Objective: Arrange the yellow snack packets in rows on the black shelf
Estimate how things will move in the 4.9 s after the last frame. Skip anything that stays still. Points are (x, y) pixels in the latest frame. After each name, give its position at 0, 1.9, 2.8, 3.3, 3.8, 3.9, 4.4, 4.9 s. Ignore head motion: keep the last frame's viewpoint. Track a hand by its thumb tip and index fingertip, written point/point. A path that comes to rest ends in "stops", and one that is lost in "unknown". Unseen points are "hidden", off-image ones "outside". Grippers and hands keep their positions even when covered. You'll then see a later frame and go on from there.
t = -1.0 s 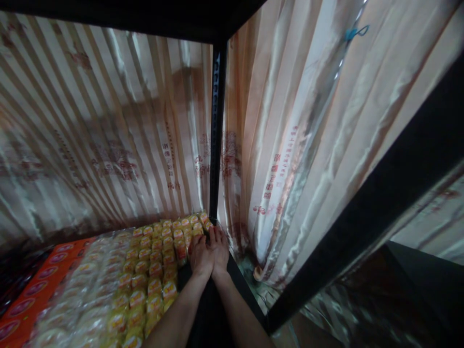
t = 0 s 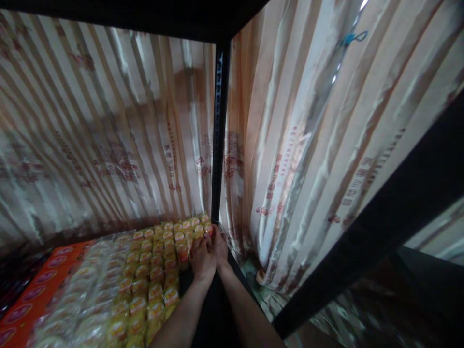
left hand: (207, 246)/(209, 240) (217, 299)/(217, 282) outside outside unknown
right hand: (211, 238)/(211, 227) (211, 264)/(205, 245) outside unknown

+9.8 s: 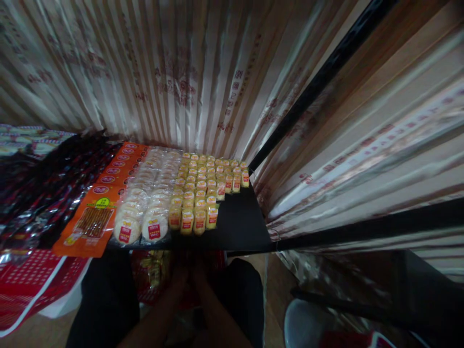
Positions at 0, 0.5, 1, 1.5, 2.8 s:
yellow snack packet: hidden hidden (197, 258) (212, 249) (222, 204)

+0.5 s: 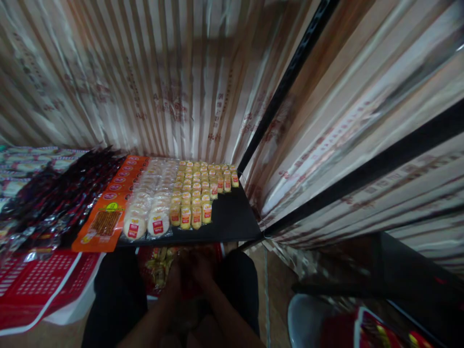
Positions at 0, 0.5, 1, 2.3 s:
yellow snack packet: hidden (197, 255) (211, 245) (217, 205)
right hand: (190, 262)/(187, 257) (210, 270)/(200, 249) (228, 258)/(222, 235) (226, 208)/(226, 202)

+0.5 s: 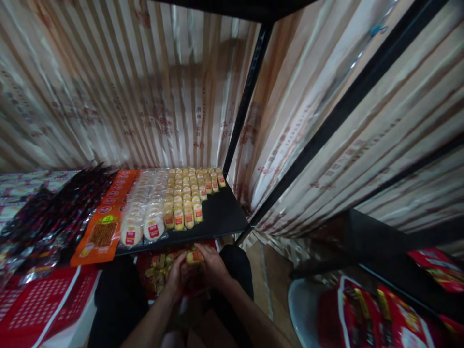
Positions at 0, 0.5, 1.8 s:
yellow snack packet: (195, 256) (206, 244) (209, 206)
right hand: (205, 262)/(195, 246) (220, 249)/(213, 229) (215, 206)/(215, 201)

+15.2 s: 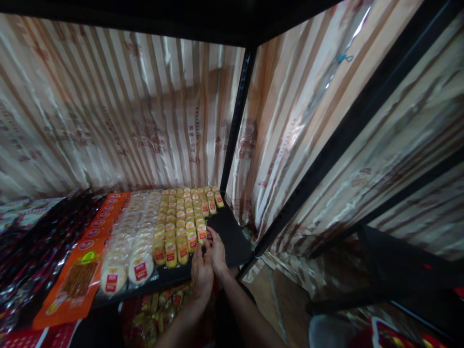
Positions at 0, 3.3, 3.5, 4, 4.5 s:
yellow snack packet: hidden (169, 314) (170, 314) (180, 307) (199, 286)
left hand: (204, 255)/(200, 245) (167, 299)/(168, 307) (166, 297)/(167, 305) (176, 291)/(179, 293) (192, 271)/(196, 282)
right hand: (207, 241)/(206, 229) (176, 314)/(169, 305) (178, 314)/(172, 302) (186, 309)/(183, 298) (203, 289)/(199, 283)

